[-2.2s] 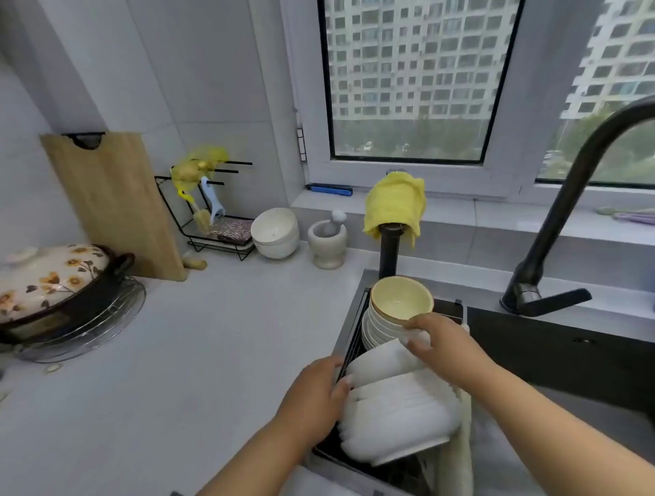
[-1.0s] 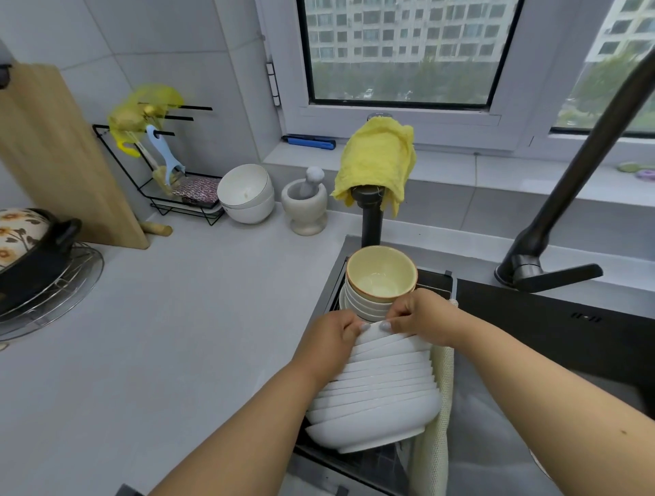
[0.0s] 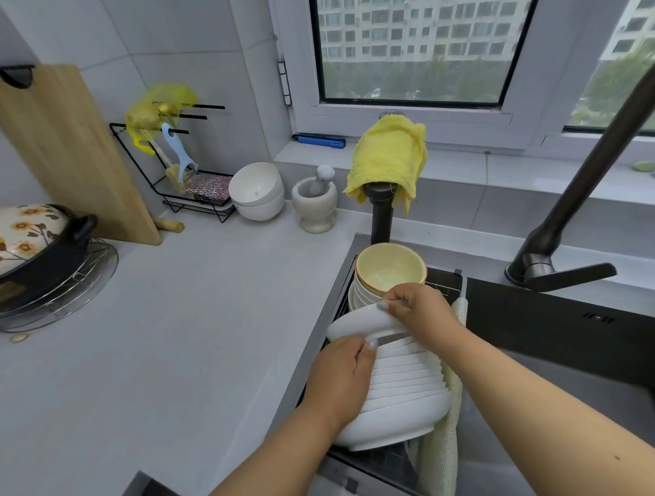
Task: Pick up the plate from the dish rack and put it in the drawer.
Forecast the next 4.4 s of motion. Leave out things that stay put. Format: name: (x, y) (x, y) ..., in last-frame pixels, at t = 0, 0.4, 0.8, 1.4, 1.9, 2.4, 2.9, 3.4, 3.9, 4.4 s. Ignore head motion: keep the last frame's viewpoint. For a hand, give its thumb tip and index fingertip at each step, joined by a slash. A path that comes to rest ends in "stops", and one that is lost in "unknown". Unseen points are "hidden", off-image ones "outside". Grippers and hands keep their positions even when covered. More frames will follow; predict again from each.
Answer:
white shallow plate: (366, 324) (363, 313) (379, 295) (399, 312) (149, 438) outside hidden hidden hidden hidden
left hand: (372, 339)/(364, 369) (372, 341)/(366, 371) (370, 348)/(366, 379) (320, 335)/(324, 367) (113, 479)/(173, 419) outside unknown
right hand: (378, 301)/(383, 314) (367, 272)/(370, 286) (388, 242)/(392, 261) (439, 259)/(436, 278) outside/(131, 493) outside unknown

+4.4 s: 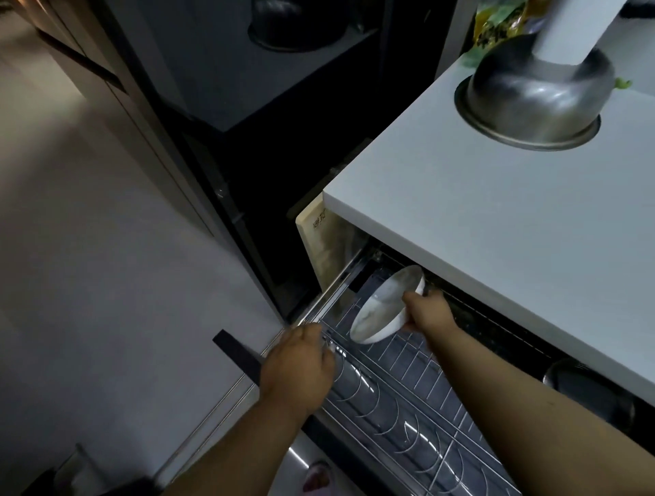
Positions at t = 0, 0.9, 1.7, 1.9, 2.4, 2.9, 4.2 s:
white shallow plate: (386, 305) (373, 297) (368, 296) (366, 291) (373, 283) (373, 283) hidden
left hand: (329, 338)/(323, 323) (336, 348)/(326, 327) (332, 353)/(321, 337) (330, 357)/(319, 346) (334, 360)/(324, 348) (368, 433)/(363, 385) unknown
right hand: (404, 294)/(410, 294) (384, 270)/(383, 287) (377, 265)/(384, 279) (370, 252)/(375, 280) (402, 312)/(398, 337) (623, 463)/outside unknown

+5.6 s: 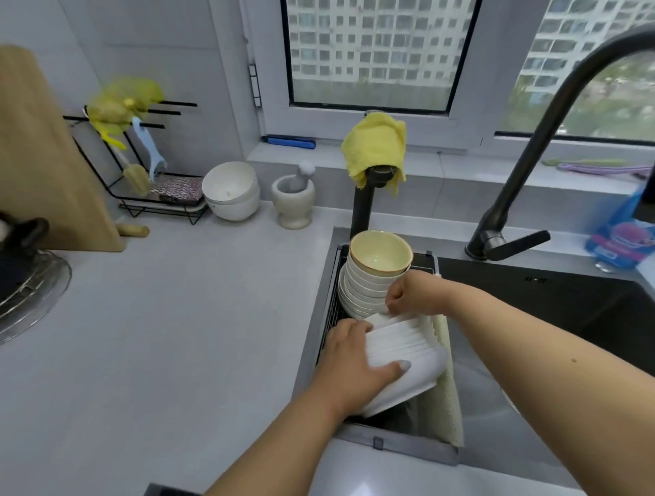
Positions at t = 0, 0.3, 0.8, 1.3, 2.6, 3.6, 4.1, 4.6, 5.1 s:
white shallow plate: (385, 320) (369, 316) (369, 308) (379, 287) outside hidden hidden hidden hidden
left hand: (405, 361)/(374, 322) (412, 361)/(377, 323) (396, 334)/(376, 344) (395, 345)/(379, 343) outside unknown
right hand: (386, 309)/(396, 315) (378, 301)/(397, 307) (373, 294)/(382, 299) (372, 255)/(385, 260) outside unknown

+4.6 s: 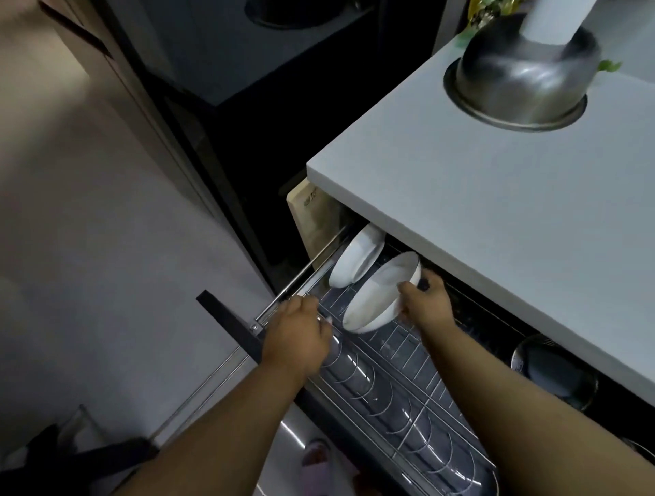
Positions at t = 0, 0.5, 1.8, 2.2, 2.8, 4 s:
white shallow plate: (381, 292) (373, 274) (368, 264) stops
left hand: (327, 313)/(317, 297) (329, 317)/(310, 278) (340, 327)/(339, 304) (511, 414)/(511, 386) outside unknown
right hand: (399, 286)/(417, 272) (383, 253)/(389, 262) (417, 323)/(423, 331) outside unknown

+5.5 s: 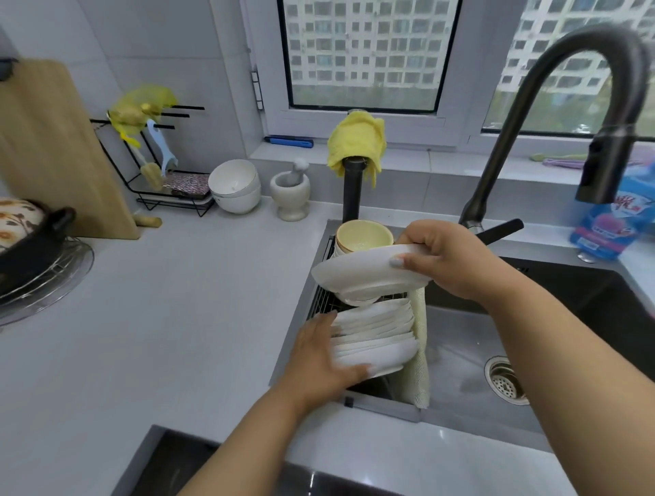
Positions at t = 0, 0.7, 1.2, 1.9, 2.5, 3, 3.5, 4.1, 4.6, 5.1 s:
white shallow plate: (370, 272) outside hidden hidden hidden hidden hidden hidden hidden hidden
left hand: (374, 366)/(340, 310) outside unknown
right hand: (390, 257)/(398, 260) outside unknown

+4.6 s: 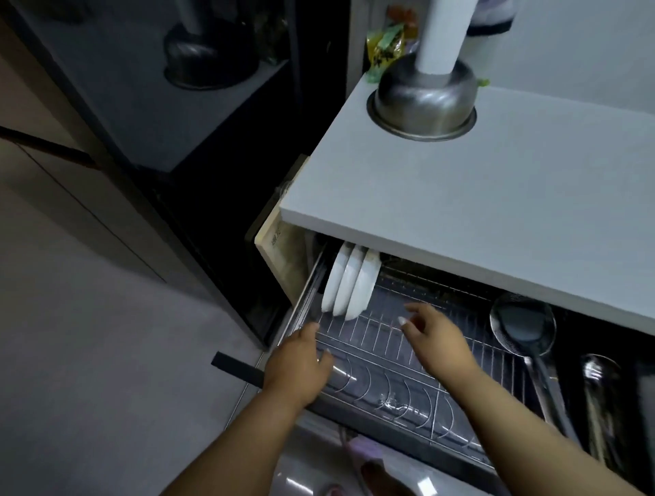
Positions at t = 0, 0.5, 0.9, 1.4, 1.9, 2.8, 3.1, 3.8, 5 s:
left hand: (329, 346)/(319, 319) (458, 382)/(450, 350) outside/(654, 417) outside outside unknown
right hand: (399, 317)/(406, 304) (578, 384)/(580, 361) outside outside unknown

